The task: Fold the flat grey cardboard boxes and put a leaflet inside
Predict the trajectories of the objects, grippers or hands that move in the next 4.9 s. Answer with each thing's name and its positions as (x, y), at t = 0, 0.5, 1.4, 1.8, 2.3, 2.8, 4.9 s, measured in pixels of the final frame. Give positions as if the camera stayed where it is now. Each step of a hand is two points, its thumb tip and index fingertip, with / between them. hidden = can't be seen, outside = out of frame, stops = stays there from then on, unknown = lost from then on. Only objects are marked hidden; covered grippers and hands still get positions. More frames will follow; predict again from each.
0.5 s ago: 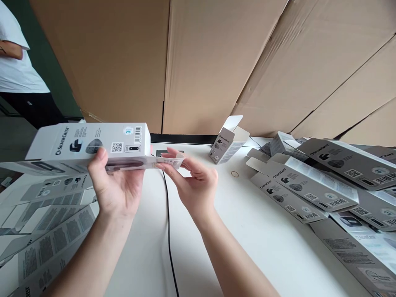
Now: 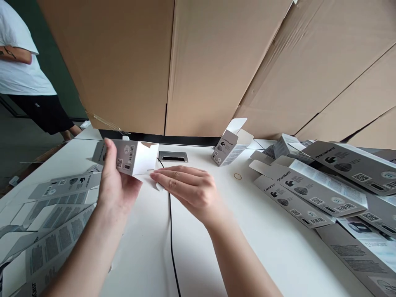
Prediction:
grey printed cardboard box: (127, 158) (133, 157) (125, 157) (125, 157) (125, 155) (138, 156) (153, 166)
left hand: (106, 133)/(134, 140) (122, 137)/(127, 139) (116, 141)/(119, 136) (117, 139)/(123, 139) (121, 139)/(123, 138) (132, 137)/(133, 136) (144, 142)/(151, 142)
right hand: (162, 182)/(143, 178) (158, 189)/(154, 183) (149, 184)/(156, 167) (144, 188)/(154, 161) (141, 179)/(159, 165) (152, 187)/(169, 168) (167, 205)/(181, 187)

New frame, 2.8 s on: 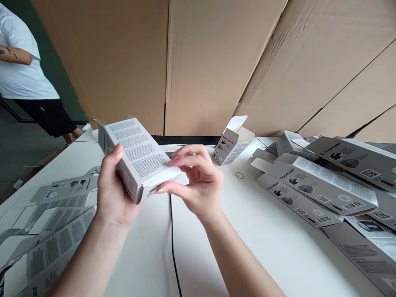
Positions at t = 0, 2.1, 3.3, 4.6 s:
grey printed cardboard box: (135, 157) (150, 166) (134, 148) (222, 149)
left hand: (128, 138)/(130, 137) (140, 143)/(148, 142) (137, 145)/(151, 140) (185, 181)/(162, 142)
right hand: (149, 188)/(166, 168) (165, 206)/(179, 187) (162, 174)/(166, 161) (206, 170)/(219, 151)

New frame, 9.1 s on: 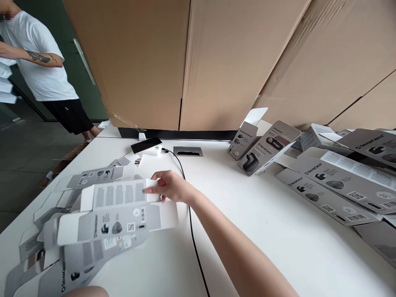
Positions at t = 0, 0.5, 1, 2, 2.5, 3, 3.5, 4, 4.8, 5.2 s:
grey printed cardboard box: (118, 213) (135, 185) (161, 127) (177, 167) (184, 176) (187, 185) (211, 166) (200, 156) (212, 168) (201, 184)
right hand: (141, 194)/(148, 185) (162, 169)/(163, 170) (194, 153)/(189, 148) (190, 167)/(210, 125) (218, 158)/(228, 154) (213, 195)/(214, 179) (206, 215)/(213, 192) (204, 179)/(207, 168) (237, 152)/(235, 168) (231, 157)/(224, 174)

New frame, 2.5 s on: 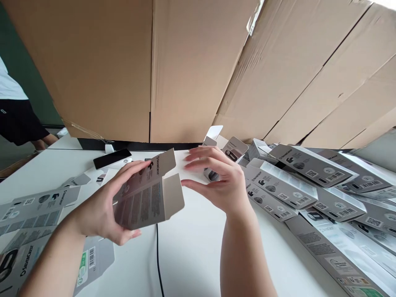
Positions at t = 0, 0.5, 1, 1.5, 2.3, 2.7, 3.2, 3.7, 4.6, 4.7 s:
grey printed cardboard box: (145, 196) (147, 208) (170, 186) (159, 175) (168, 190) (156, 209) (160, 194) (123, 173) (125, 171) (120, 172)
left hand: (136, 228)/(149, 164) (130, 246)/(157, 179) (157, 222)/(159, 161) (142, 180)/(154, 164) (158, 231)/(162, 172) (141, 296)/(177, 196) (163, 202)/(162, 183) (123, 153)/(124, 152) (116, 154)/(128, 157) (108, 153)/(121, 156)
right hand: (177, 177)/(185, 173) (173, 216)/(174, 199) (159, 247)/(167, 218) (159, 204)/(163, 191) (188, 174)/(189, 188) (179, 183)/(176, 198) (178, 164)/(178, 152) (149, 213)/(141, 182) (137, 192)/(144, 158) (139, 198)/(142, 168)

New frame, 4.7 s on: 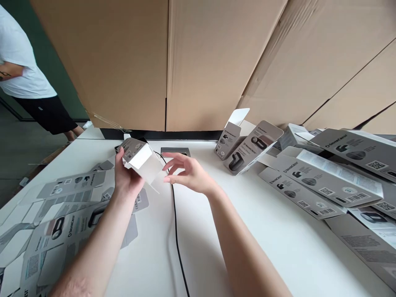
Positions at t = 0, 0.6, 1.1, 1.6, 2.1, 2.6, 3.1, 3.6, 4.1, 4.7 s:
grey printed cardboard box: (139, 158) (140, 161) (138, 153) (149, 159) (114, 154) (103, 150) (114, 146) (132, 152) (136, 155) (140, 156)
left hand: (127, 141)/(139, 144) (127, 141)/(149, 144) (127, 138)/(147, 140) (149, 143)/(156, 146) (103, 142)/(114, 138) (98, 138)/(106, 137) (102, 138)/(115, 135) (115, 137)/(138, 131) (117, 136)/(140, 129) (123, 136)/(144, 132)
right hand: (159, 183)/(160, 155) (146, 181)/(165, 161) (151, 171)/(162, 160) (167, 163)/(157, 166) (155, 179)/(169, 175) (146, 169)/(160, 147) (150, 174)/(153, 168) (159, 188)/(172, 170) (159, 187)/(175, 176) (149, 185)/(167, 165)

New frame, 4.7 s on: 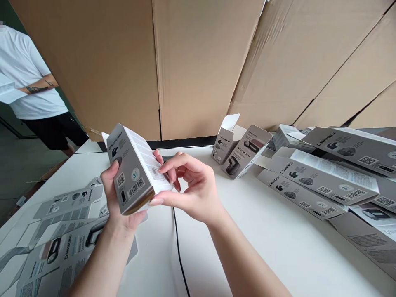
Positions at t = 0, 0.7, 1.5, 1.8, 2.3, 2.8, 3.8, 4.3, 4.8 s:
grey printed cardboard box: (135, 169) (131, 164) (141, 169) (153, 175) (151, 172) (155, 172) (262, 178) stops
left hand: (117, 152)/(138, 146) (120, 151)/(146, 153) (152, 184)/(139, 155) (168, 200)/(152, 165) (161, 207)/(155, 165) (168, 203)/(159, 164) (150, 181)/(146, 162) (86, 211)/(92, 196) (85, 202)/(87, 194)
right hand: (142, 200)/(160, 178) (143, 207)/(154, 161) (155, 232)/(157, 162) (173, 183)/(177, 145) (163, 187)/(168, 156) (175, 176)/(180, 173) (279, 174)/(292, 173) unknown

